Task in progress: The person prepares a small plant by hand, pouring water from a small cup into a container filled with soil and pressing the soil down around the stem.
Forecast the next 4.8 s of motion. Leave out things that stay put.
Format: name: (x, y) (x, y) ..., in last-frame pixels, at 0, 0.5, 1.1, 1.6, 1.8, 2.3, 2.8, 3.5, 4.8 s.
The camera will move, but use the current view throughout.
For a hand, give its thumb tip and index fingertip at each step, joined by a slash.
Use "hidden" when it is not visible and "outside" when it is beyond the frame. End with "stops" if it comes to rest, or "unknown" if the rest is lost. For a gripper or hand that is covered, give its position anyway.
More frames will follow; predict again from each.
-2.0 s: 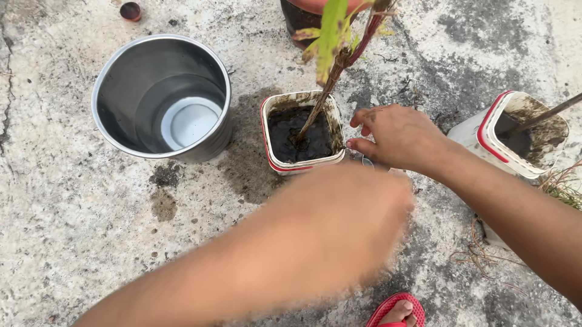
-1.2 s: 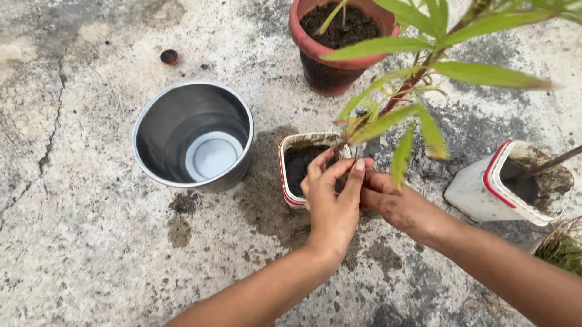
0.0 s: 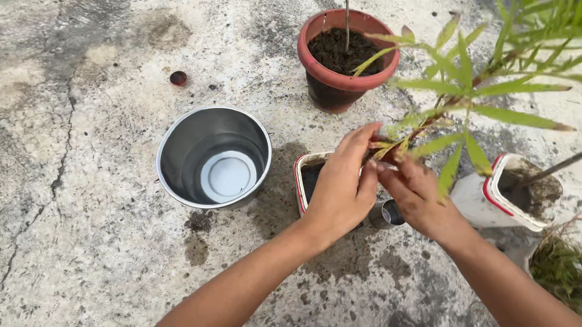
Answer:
left hand: (368, 165)/(375, 126) (372, 159)/(384, 131) (400, 157)/(404, 127) (476, 113)/(460, 74) (440, 114)/(432, 99) (427, 120)/(422, 111) (418, 113)/(410, 104) (410, 127)/(411, 116) (363, 126)/(366, 127)
right hand: (382, 171)/(373, 148) (393, 160)/(389, 135) (413, 158)/(407, 133) (437, 121)/(436, 80) (423, 122)/(414, 100) (454, 116)/(459, 108) (473, 102)/(466, 97) (527, 98)/(525, 99) (404, 129)/(397, 122)

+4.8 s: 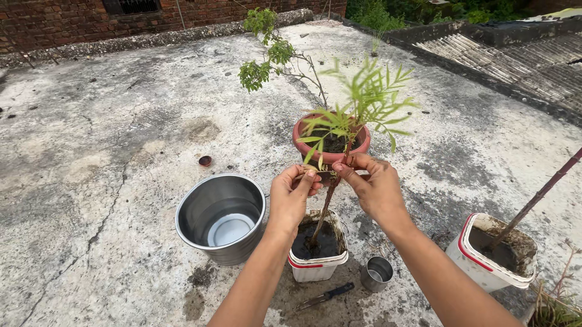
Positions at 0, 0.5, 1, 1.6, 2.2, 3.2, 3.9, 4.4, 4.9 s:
left hand: (312, 170)/(317, 172) (322, 197)/(322, 199) (364, 227)/(361, 222) (320, 192)/(317, 189) (344, 167)/(338, 161) (338, 163)/(334, 161) (335, 183)/(322, 173) (363, 250)/(364, 217) (355, 269)/(356, 223)
right hand: (337, 168)/(334, 165) (379, 172)/(377, 161) (381, 246)/(384, 242) (380, 192)/(379, 173) (346, 172)/(345, 165) (404, 152)/(405, 150) (396, 189)/(393, 181) (367, 294)/(366, 243) (384, 289)/(371, 262)

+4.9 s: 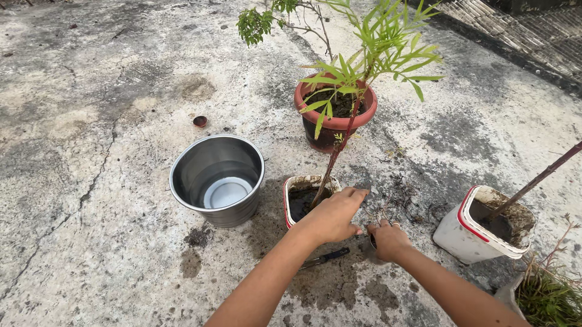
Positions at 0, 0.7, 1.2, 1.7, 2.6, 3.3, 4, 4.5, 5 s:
small steel cup: (374, 241) (270, 188) (217, 181) (229, 168) (298, 179) (286, 173) (260, 216) (263, 242) (261, 239)
black-handled knife: (325, 258) (325, 258) (325, 258) (325, 258) (325, 258) (325, 258) (312, 260) (365, 244) (331, 198)
left hand: (359, 235)/(363, 190) (278, 220)/(270, 180) (216, 187)/(222, 172) (233, 189)/(225, 160) (286, 190)/(301, 164) (285, 185)/(290, 151) (272, 235)/(255, 203) (276, 258)/(254, 229) (296, 196)/(282, 167)
right hand: (382, 255)/(371, 230) (353, 204)/(348, 208) (327, 227)/(325, 228) (329, 230)/(327, 233) (320, 199)/(311, 203) (310, 219)/(303, 207) (340, 265)/(328, 248) (382, 233)/(384, 234) (345, 194)/(350, 194)

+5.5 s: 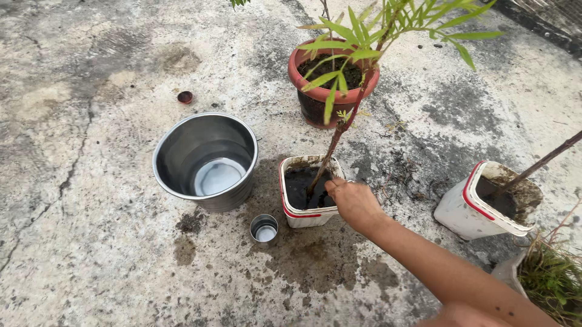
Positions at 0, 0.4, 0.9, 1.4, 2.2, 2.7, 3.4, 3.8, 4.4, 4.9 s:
black-handled knife: (325, 195) (350, 190) (329, 194) (321, 195) (338, 185) hidden hidden hidden hidden hidden
left hand: (424, 310)/(431, 286) (461, 314)/(462, 286) (451, 326)/(447, 282) (299, 171)/(282, 159) (292, 166)/(278, 162) stops
right hand: (342, 193)/(334, 189) (363, 191)/(359, 188) (334, 192)/(334, 191) (335, 195)/(334, 194) (338, 175)/(341, 176) (318, 183)/(320, 184) (338, 171)/(338, 170) (322, 182)/(319, 178) (344, 178)/(339, 177) (319, 175)/(317, 173)

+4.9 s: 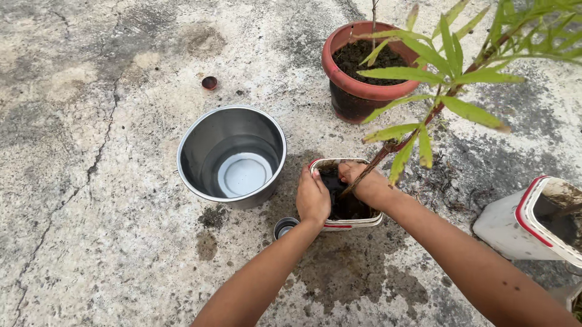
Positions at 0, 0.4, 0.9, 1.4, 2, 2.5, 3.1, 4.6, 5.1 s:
left hand: (316, 170)/(306, 163) (315, 169)/(306, 163) (319, 173)/(304, 165) (315, 169)/(304, 146) (320, 165)/(306, 139) (326, 162)/(312, 136) (324, 166)/(310, 140) (323, 174)/(314, 151) (319, 174)/(316, 154)
right hand: (348, 179)/(346, 176) (339, 182)/(338, 178) (383, 183)/(370, 169) (430, 287)/(409, 231) outside outside outside (367, 184)/(347, 165) (353, 189)/(345, 181)

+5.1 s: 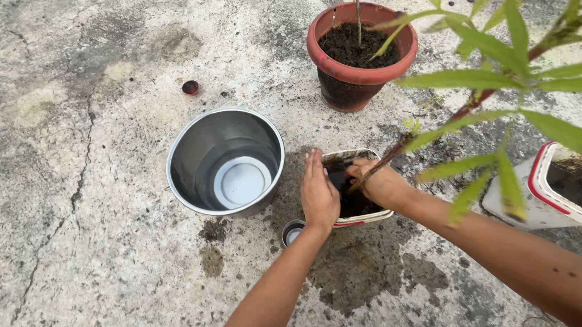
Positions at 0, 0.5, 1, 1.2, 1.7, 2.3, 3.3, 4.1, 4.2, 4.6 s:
left hand: (323, 171)/(316, 150) (323, 170)/(319, 148) (327, 174)/(319, 151) (327, 171)/(314, 151) (321, 171)/(318, 152) (322, 167)/(315, 159) (319, 165)/(314, 158) (315, 166)/(316, 163) (315, 165)/(315, 161) (321, 168)/(319, 166)
right hand: (359, 181)/(350, 174) (381, 174)/(372, 166) (371, 179)/(368, 175) (373, 178)/(368, 177) (387, 178)/(383, 176) (352, 179)/(349, 177) (348, 176)/(350, 174) (348, 175)/(348, 171) (347, 178)/(347, 173) (353, 178)/(355, 170)

